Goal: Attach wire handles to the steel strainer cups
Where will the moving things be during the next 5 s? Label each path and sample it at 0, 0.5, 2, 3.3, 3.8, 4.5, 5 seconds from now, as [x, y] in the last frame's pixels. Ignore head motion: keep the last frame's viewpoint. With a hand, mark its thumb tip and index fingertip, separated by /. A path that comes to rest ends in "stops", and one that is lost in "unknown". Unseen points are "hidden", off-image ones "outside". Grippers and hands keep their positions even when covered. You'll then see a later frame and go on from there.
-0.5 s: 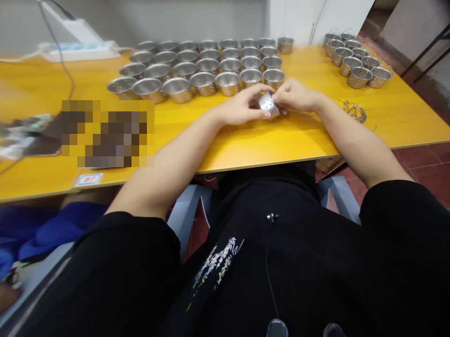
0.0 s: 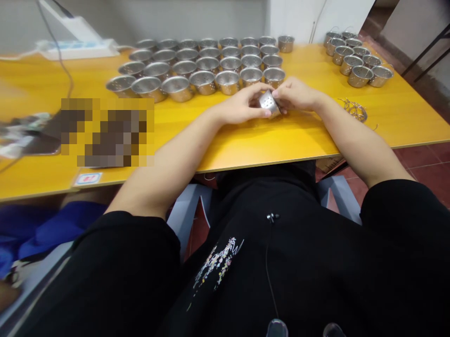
thin curved wire handle: [274, 95] [274, 93] [269, 86] [276, 86] [280, 93] [273, 88] [273, 92]
left hand: [271, 120]/[274, 96] [272, 119]/[277, 96] [268, 124]/[273, 86] [264, 124]/[274, 91] [265, 125]/[274, 92] [267, 122]/[269, 92] [265, 119]/[267, 83]
right hand: [259, 97]/[284, 101] [263, 90]/[288, 98] [257, 92]/[275, 89] [272, 86]/[278, 84] [275, 98]/[280, 95] [272, 89]/[276, 85] [272, 98]/[273, 90]

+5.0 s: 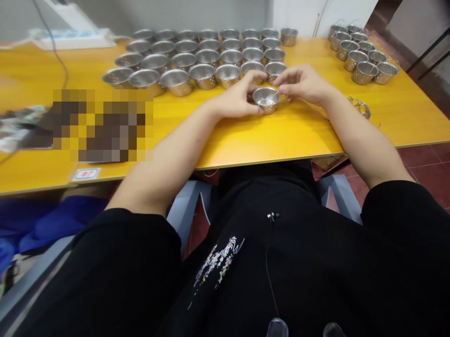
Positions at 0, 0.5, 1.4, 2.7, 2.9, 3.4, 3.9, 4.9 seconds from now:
perforated steel strainer cup: [266, 99] [266, 100] [268, 102] [271, 107] stops
left hand: [266, 116]/[269, 78] [268, 114]/[269, 76] [269, 115]/[274, 83] [268, 88]/[269, 101] [270, 92]/[273, 97] [274, 99]/[273, 97] [274, 112]/[272, 101] [275, 109]/[276, 99]
right hand: [274, 94]/[275, 86] [275, 98]/[278, 93] [274, 82]/[281, 75] [267, 97]/[277, 84] [264, 99]/[274, 88] [263, 101]/[273, 91] [263, 101]/[270, 93] [264, 87]/[273, 81]

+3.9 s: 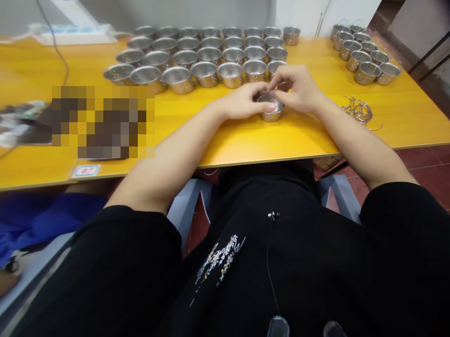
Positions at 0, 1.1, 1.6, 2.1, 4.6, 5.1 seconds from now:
left hand: [276, 110]/[273, 100] [277, 108]/[278, 98] [274, 87]/[278, 97] [271, 77]/[276, 101] [280, 110]/[273, 104] [277, 110]/[271, 102]
right hand: [265, 100]/[273, 92] [266, 85]/[275, 80] [266, 92]/[273, 86] [267, 98]/[273, 91] [267, 110]/[271, 98] [267, 108]/[274, 105]

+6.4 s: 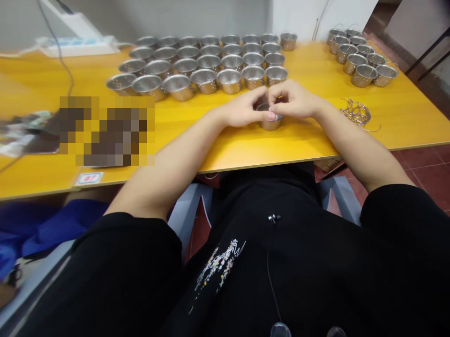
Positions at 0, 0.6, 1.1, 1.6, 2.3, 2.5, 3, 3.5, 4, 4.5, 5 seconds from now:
left hand: [275, 122]/[266, 107] [276, 123]/[267, 106] [276, 123]/[267, 107] [276, 123]/[267, 107] [274, 133]/[271, 106] [274, 136]/[272, 106] stops

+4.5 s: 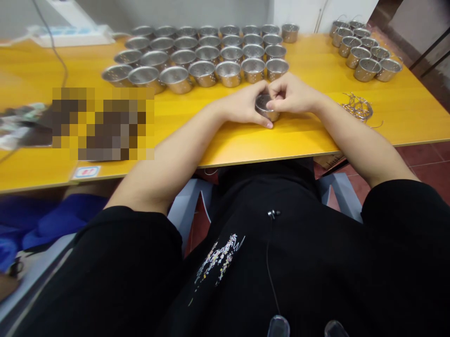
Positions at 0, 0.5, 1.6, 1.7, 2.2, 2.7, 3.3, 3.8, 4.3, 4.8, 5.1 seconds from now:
thin curved wire handle: [268, 100] [268, 100] [267, 99] [267, 99] [268, 98] [269, 98] [272, 92] [275, 92] stops
left hand: [275, 131]/[271, 101] [277, 132]/[269, 101] [275, 129]/[269, 99] [275, 127]/[273, 98] [275, 128]/[273, 100] [275, 127]/[276, 100] [273, 127]/[275, 95] [276, 129]/[278, 97] [277, 127]/[278, 97] [277, 130]/[279, 97] [280, 129]/[284, 96]
right hand: [264, 114]/[281, 102] [263, 116]/[281, 102] [261, 117]/[278, 103] [261, 116]/[280, 102] [261, 114]/[278, 104] [262, 112]/[282, 101] [264, 87]/[282, 90] [274, 88]/[282, 86] [272, 88]/[282, 94] [277, 89]/[282, 87] [277, 90]/[281, 86]

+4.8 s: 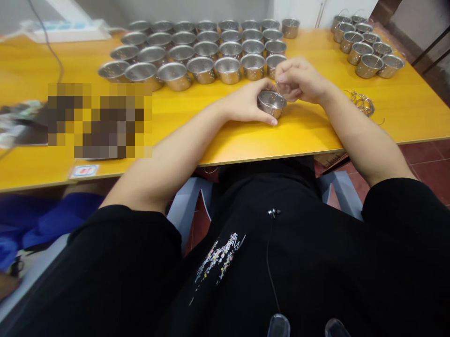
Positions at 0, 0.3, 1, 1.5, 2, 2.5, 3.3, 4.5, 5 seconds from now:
thin curved wire handle: [278, 87] [276, 88] [276, 88] [275, 89] [272, 93] [270, 96] stops
right hand: [278, 86]/[283, 84] [277, 87]/[281, 83] [280, 82]/[283, 74] [275, 83]/[279, 79] [273, 96]/[279, 93] [269, 108]/[281, 101] [271, 113]/[279, 104] [271, 104]/[280, 101] [270, 105]/[280, 102]

